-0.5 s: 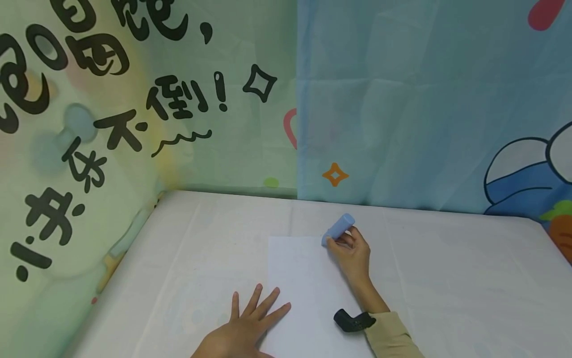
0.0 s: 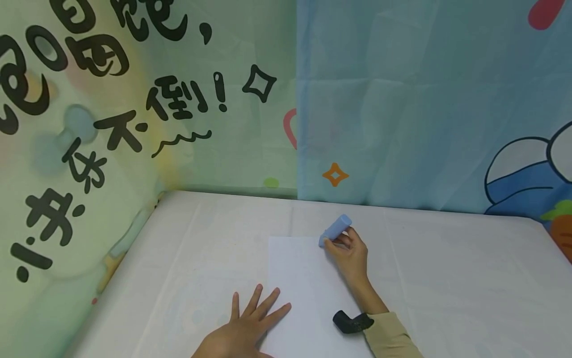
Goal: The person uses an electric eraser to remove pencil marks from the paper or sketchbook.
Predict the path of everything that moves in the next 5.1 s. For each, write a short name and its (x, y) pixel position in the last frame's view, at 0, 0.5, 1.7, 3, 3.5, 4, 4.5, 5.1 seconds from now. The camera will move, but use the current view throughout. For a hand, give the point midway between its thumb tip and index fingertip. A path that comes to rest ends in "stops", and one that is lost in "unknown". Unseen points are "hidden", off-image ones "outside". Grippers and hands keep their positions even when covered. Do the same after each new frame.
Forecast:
light blue electric eraser: (335, 230) (331, 227) (353, 221) (350, 221) (351, 220) (349, 221) stops
right hand: (345, 231) (341, 229) (361, 223) (359, 223) (360, 222) (359, 223) stops

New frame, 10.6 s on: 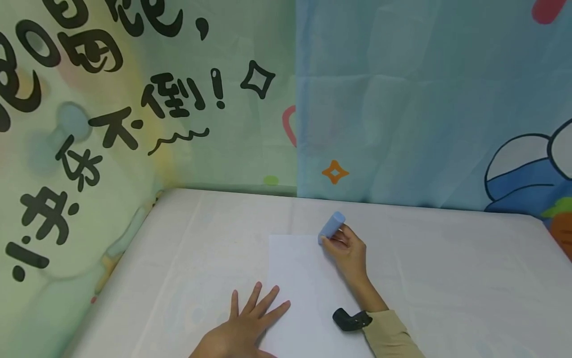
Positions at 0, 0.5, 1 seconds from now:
light blue electric eraser: (332, 227) (328, 229) (345, 223)

